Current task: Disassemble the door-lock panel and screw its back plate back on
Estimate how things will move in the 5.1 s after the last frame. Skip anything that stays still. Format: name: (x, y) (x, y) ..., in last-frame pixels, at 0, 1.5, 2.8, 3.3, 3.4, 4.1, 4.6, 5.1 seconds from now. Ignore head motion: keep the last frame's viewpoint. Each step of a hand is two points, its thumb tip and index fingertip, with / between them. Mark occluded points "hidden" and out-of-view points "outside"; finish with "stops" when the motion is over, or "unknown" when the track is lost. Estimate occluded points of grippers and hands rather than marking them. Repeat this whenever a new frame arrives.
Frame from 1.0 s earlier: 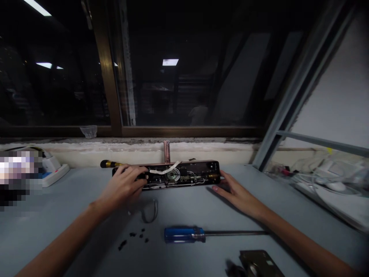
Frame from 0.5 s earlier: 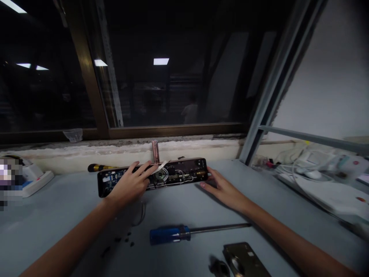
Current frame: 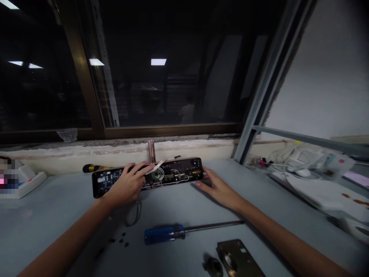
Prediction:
left hand: (143, 182)/(142, 187) (115, 187)/(119, 187) (113, 185)/(116, 188) (110, 185)/(106, 163) (111, 186)/(106, 163) (108, 189)/(109, 168) stops
right hand: (197, 182)/(195, 166) (197, 182)/(197, 166) (195, 185)/(194, 166) (153, 179)/(153, 180) (131, 190)/(133, 190) (112, 192)/(116, 191) stops

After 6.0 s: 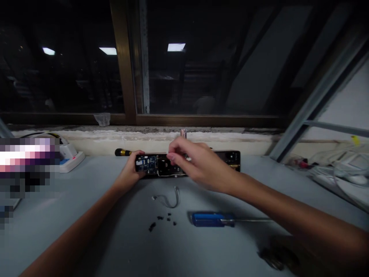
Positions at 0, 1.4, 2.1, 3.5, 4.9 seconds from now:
white-sleeved cable harness: hidden (190, 159) (193, 161) (194, 161) (270, 206)
left hand: (144, 173)/(144, 154) (145, 166)/(143, 154) (144, 166)/(143, 154) (150, 158)/(156, 155) (152, 158)/(156, 153)
right hand: (168, 155)/(168, 159) (157, 159)/(157, 159) (157, 156)/(158, 159) (159, 159)/(158, 160) (197, 216)/(201, 224)

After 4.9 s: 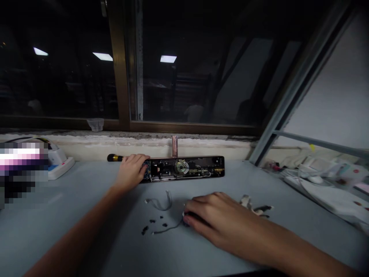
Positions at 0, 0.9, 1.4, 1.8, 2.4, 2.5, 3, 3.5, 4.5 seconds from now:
blue-handled screwdriver: (210, 219) (210, 219) (210, 219) (210, 219) (210, 219) (210, 219) (210, 219) (210, 219) (201, 217)
white-sleeved cable harness: (245, 202) (247, 213) stops
long thin white wire: (179, 178) hidden hidden hidden hidden (200, 181) (203, 190) (214, 179) (203, 189)
right hand: (187, 216)/(191, 223) (163, 181)/(167, 184) (152, 179)/(152, 181) (152, 178)/(152, 181) (152, 182)/(156, 192) (157, 185)/(165, 198) (184, 218)/(198, 232) (203, 196)/(221, 211) (205, 229)/(198, 220)

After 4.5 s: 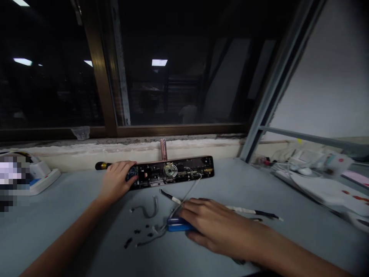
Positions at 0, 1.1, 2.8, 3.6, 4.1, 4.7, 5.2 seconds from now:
blue-handled screwdriver: (186, 224) (232, 189) (237, 197) stops
white-sleeved cable harness: (236, 209) (220, 209) (227, 256) (227, 256) (227, 256) (223, 249) (210, 250)
left hand: (135, 175)/(135, 164) (162, 203)/(169, 198) (162, 213)/(183, 216) (147, 243)/(147, 259) (142, 241)/(144, 253) (141, 226)/(150, 229) (116, 184)/(120, 185)
right hand: (190, 236)/(184, 227) (220, 193)/(207, 186) (204, 219)/(206, 225) (206, 191)/(203, 196) (210, 189)/(209, 196) (241, 254)/(228, 249) (218, 237)/(209, 232)

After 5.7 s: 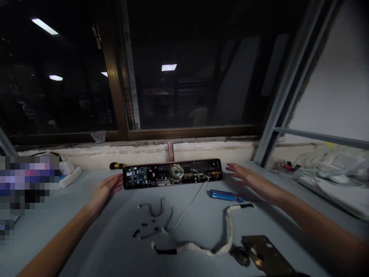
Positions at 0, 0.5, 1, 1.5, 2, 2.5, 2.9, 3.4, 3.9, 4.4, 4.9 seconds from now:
short grey connector cable: (155, 215) (155, 215) (155, 215) (155, 215) (155, 215) (155, 215) (155, 215) (155, 214) (150, 195) (149, 195) (147, 197)
left hand: (121, 176)/(124, 175) (127, 183)/(129, 176) (125, 188)/(128, 175) (126, 188)/(128, 175) (126, 188)/(128, 176) (126, 188)/(127, 176) (123, 188)/(125, 180) (136, 206)/(142, 205) (139, 200)/(141, 200) (138, 204)/(141, 201) (136, 200)/(139, 201)
right hand: (233, 163)/(224, 164) (227, 165)/(214, 166) (219, 173)/(214, 166) (218, 178)/(213, 166) stops

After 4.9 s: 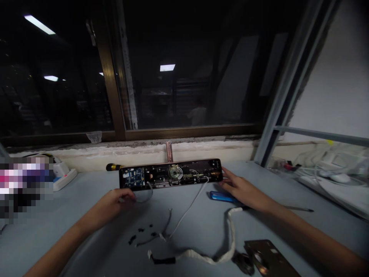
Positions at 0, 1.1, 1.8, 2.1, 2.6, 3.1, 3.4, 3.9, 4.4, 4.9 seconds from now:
short grey connector cable: (144, 200) (149, 199) (150, 196) (149, 203) (147, 215) (145, 227) stops
long thin white wire: (189, 208) (189, 208) (186, 202) (186, 202) (183, 201) (177, 189) stops
left hand: (133, 203)/(136, 205) (151, 205)/(151, 216) (162, 226)/(165, 232) (154, 200)/(159, 203) (154, 219)/(160, 223) (146, 185)/(148, 186) (143, 183)/(144, 186) stops

